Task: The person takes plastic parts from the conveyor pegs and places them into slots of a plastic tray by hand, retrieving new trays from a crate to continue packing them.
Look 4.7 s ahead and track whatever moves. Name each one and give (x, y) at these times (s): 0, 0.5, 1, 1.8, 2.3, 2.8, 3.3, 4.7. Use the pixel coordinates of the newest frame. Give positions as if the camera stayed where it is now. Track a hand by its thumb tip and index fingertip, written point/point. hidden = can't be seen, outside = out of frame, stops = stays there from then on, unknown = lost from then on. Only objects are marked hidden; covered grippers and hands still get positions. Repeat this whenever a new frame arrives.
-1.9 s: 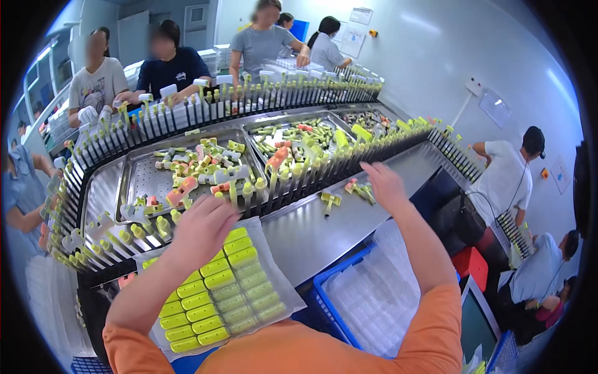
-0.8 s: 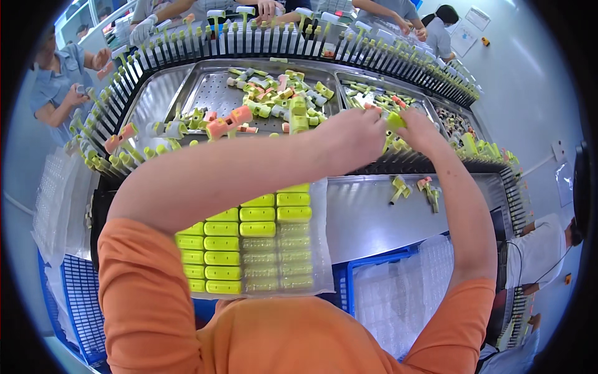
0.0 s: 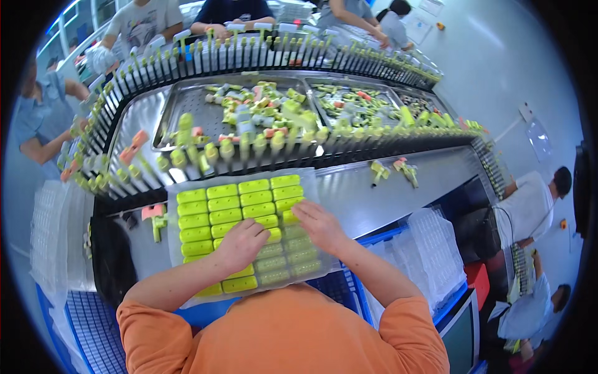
lime green plastic shell: hidden (389, 116) (351, 115) (280, 250) (269, 250) stops
lime green plastic shell: hidden (406, 117) (367, 112) (300, 226) stops
lime green plastic shell: hidden hidden hidden hidden (302, 120) (251, 131) (278, 266) (273, 263)
lime green plastic shell: hidden hidden hidden hidden (350, 115) (285, 123) (302, 243) (302, 242)
left hand: (261, 246)/(265, 239) (367, 141)/(378, 126) (346, 128)/(339, 117) (266, 263)/(272, 250) (299, 157)/(283, 151) (237, 137)/(237, 129) (272, 275)/(274, 260) (220, 154)/(229, 137)
right hand: (305, 225)/(296, 214) (395, 148)/(398, 139) (365, 122)/(370, 117) (309, 236)/(300, 224) (344, 166)/(331, 151) (296, 129)/(293, 121) (312, 248)/(303, 235) (307, 205)/(300, 187)

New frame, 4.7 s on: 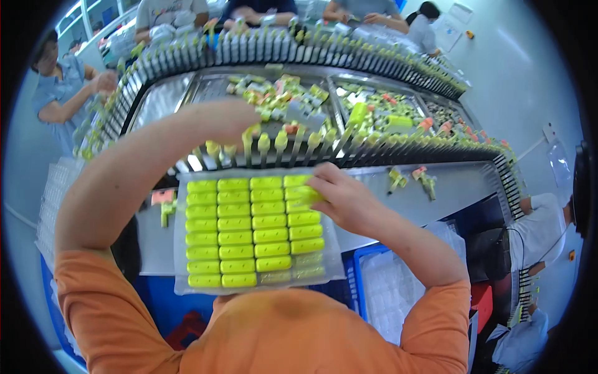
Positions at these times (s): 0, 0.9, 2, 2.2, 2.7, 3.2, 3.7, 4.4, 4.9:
lime green plastic shell: (252, 128) (292, 277) (276, 282) (276, 282) (276, 282) (272, 284) (313, 271) stops
lime green plastic shell: (309, 195) (310, 250) stops
lime green plastic shell: (400, 122) (306, 118) (358, 199) (371, 207) (363, 209) stops
lime green plastic shell: (358, 115) (358, 115) (125, 138) (109, 140) (208, 213) (257, 255) (293, 281) (284, 275) (284, 275)
left hand: (231, 146)/(242, 128) (286, 289)/(289, 278) (130, 138)/(124, 132) (109, 145)/(108, 132) (203, 219)/(206, 192) (269, 270)/(274, 250) (282, 288)/(292, 269) (277, 271)/(291, 247) (360, 251)/(376, 234)
right hand: (316, 206)/(309, 187) (311, 129)/(310, 105) (355, 210)/(358, 194) (368, 216)/(373, 204) (359, 221)/(364, 204) (290, 294)/(283, 279) (327, 275)/(319, 261) (427, 276)/(442, 268) (427, 270)/(431, 272)

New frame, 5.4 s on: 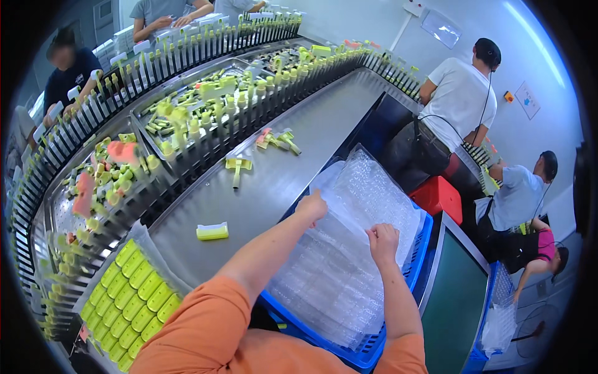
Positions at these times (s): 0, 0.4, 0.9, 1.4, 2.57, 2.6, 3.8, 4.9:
clear slotted plastic tray with liner: (370, 199) (365, 196) (361, 212) (349, 207) (129, 326) (129, 325) (137, 319) (136, 321)
left hand: (320, 201)/(312, 192) (321, 191)/(310, 183) (318, 179)/(303, 175) (293, 174)/(272, 163) outside outside (58, 257)/(55, 241) (78, 343)/(70, 335)
right hand: (364, 231)/(369, 232) (364, 229)/(369, 230) (326, 237)/(331, 225) (407, 247)/(393, 235) (207, 300)/(202, 285) (207, 300)/(204, 283) (203, 308)/(205, 284) (196, 237)/(200, 205)

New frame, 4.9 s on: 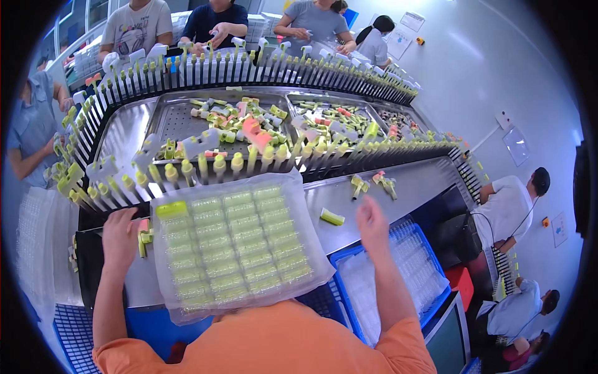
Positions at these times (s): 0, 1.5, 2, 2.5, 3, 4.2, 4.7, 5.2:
lime green plastic shell: (332, 218) (332, 218) (332, 218) (323, 222) (250, 208) (177, 227) stops
lime green plastic shell: (371, 131) (201, 204) (206, 207) stops
left hand: (134, 225)/(131, 212) (116, 279)/(96, 253) (127, 252)/(114, 226) (159, 245)/(149, 220) (167, 233)/(158, 220) (176, 302)/(179, 304) (175, 314)/(180, 314) (162, 260)/(186, 254)
right hand: (354, 212)/(365, 196) (224, 212)/(218, 195) (371, 193)/(373, 187) (327, 227)/(324, 210) (255, 216)/(245, 190) (331, 249)/(336, 251) (339, 243)/(340, 250) (314, 227)/(293, 230)

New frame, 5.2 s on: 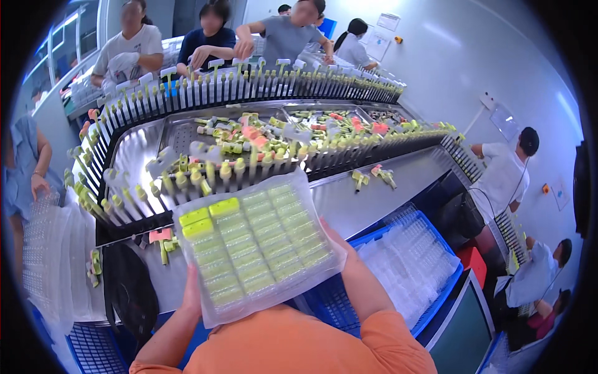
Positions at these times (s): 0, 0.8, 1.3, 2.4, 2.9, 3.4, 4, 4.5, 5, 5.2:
lime green plastic shell: hidden hidden (366, 128) (282, 178) (331, 215) (317, 208) (227, 223) (231, 221) stops
lime green plastic shell: hidden hidden (384, 126) (384, 126) (282, 138) (265, 161) (213, 240) hidden hidden hidden
lime green plastic shell: hidden hidden hidden hidden hidden hidden hidden (346, 126) (308, 136) (297, 140)
lime green plastic shell: hidden hidden hidden hidden hidden hidden hidden hidden (359, 129) (344, 127)
left hand: (187, 263)/(208, 257) (194, 266)/(198, 261) (171, 258)/(163, 242) (196, 207)/(186, 181) (286, 145)/(274, 137) (246, 171)/(250, 157) (219, 254)/(213, 226) (336, 152)/(325, 143) (299, 144)/(292, 137) (280, 150)/(280, 141)
right hand: (325, 216)/(307, 224) (325, 228)/(306, 234) (355, 185)/(351, 189) (291, 186)/(290, 170) (325, 225)/(328, 210) (314, 217)/(315, 200) (235, 239)/(232, 210) (333, 198)/(335, 184) (364, 144)/(368, 130) (348, 134)/(348, 120)

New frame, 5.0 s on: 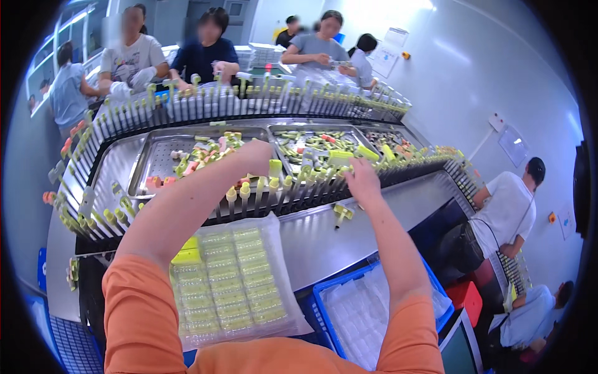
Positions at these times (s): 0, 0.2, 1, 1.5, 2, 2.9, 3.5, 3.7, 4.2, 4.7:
lime green plastic shell: (274, 167) (259, 172) (162, 281) (156, 283) stops
lime green plastic shell: (342, 157) (326, 154) (199, 264) stops
lime green plastic shell: (367, 152) (367, 152) (367, 152) (367, 152) (330, 183) (188, 294) (169, 295) stops
lime green plastic shell: (388, 153) (388, 153) (388, 153) (388, 153) (277, 159) (210, 277) (183, 283) stops
left hand: (265, 175)/(259, 166) (242, 182)/(243, 171) (159, 292)/(160, 276) (218, 215)/(217, 200) (213, 185)/(215, 164) (169, 311)/(161, 283) (170, 296)/(158, 262) (157, 285)/(144, 254) (119, 288)/(99, 265) (109, 293)/(94, 274)
right hand: (345, 176)/(351, 160) (328, 164)/(330, 146) (203, 277)/(194, 258) (233, 246)/(227, 230) (262, 175)/(254, 160) (197, 291)/(194, 262) (188, 299)/(187, 265) (188, 298)/(187, 266) (191, 296)/(188, 264) (185, 297)/(184, 265)

